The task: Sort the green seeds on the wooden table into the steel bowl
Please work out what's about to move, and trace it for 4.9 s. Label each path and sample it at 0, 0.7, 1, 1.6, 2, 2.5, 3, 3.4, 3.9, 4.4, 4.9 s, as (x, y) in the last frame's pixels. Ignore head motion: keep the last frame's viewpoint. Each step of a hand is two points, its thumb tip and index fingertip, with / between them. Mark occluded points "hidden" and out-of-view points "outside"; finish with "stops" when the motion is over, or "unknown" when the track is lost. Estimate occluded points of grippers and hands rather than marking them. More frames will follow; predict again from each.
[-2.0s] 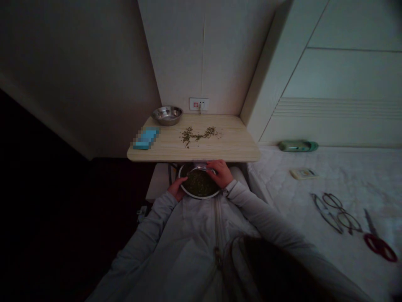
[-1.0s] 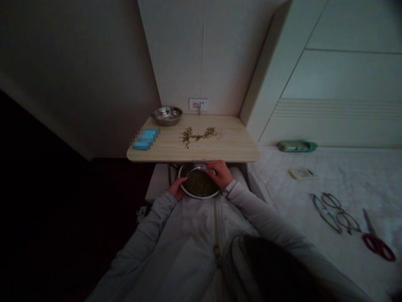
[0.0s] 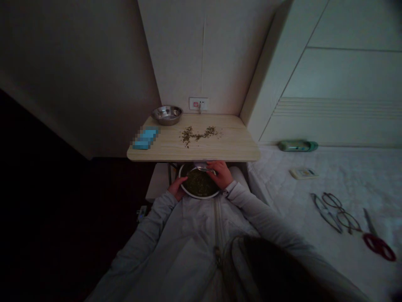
clear plastic scraper: (201, 165) (201, 166) (201, 165) (202, 150) (214, 142) (204, 147) (211, 132) (197, 136) (198, 140) (197, 143) (196, 145)
right hand: (208, 173)/(206, 170) (208, 173)/(207, 170) (208, 171)/(206, 168) (208, 155)/(207, 154) (216, 146)/(217, 140) (209, 149)/(211, 149) (218, 137)/(216, 132) (208, 141)/(203, 137) (209, 145)/(204, 141) (207, 150)/(201, 145) (206, 153)/(201, 148)

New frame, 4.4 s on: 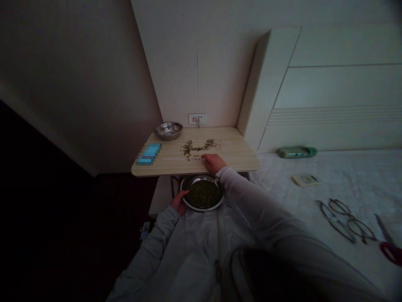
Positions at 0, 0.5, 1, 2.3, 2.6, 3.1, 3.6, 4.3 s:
clear plastic scraper: (197, 156) (196, 158) (200, 151) (208, 158) (210, 165) (200, 160) (198, 148) (187, 152)
right hand: (207, 162)/(202, 158) (206, 165)/(201, 161) (209, 159)/(206, 154) (215, 158)/(212, 156) (218, 165)/(215, 162) (209, 160)/(206, 156) (207, 153)/(204, 150) (194, 154)/(188, 151)

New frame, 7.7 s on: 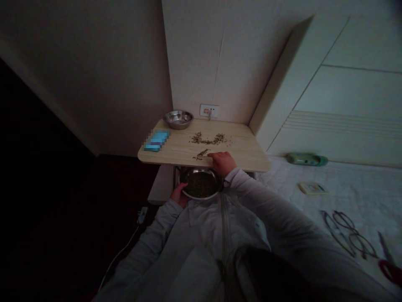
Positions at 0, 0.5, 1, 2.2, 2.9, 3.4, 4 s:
clear plastic scraper: (202, 156) (204, 160) (200, 156) (195, 161) (198, 161) stops
right hand: (214, 162)/(208, 156) (216, 166)/(210, 161) (208, 160)/(202, 154) (204, 165)/(198, 160) (209, 168)/(203, 161) (215, 168)/(209, 162) (211, 168)/(205, 162)

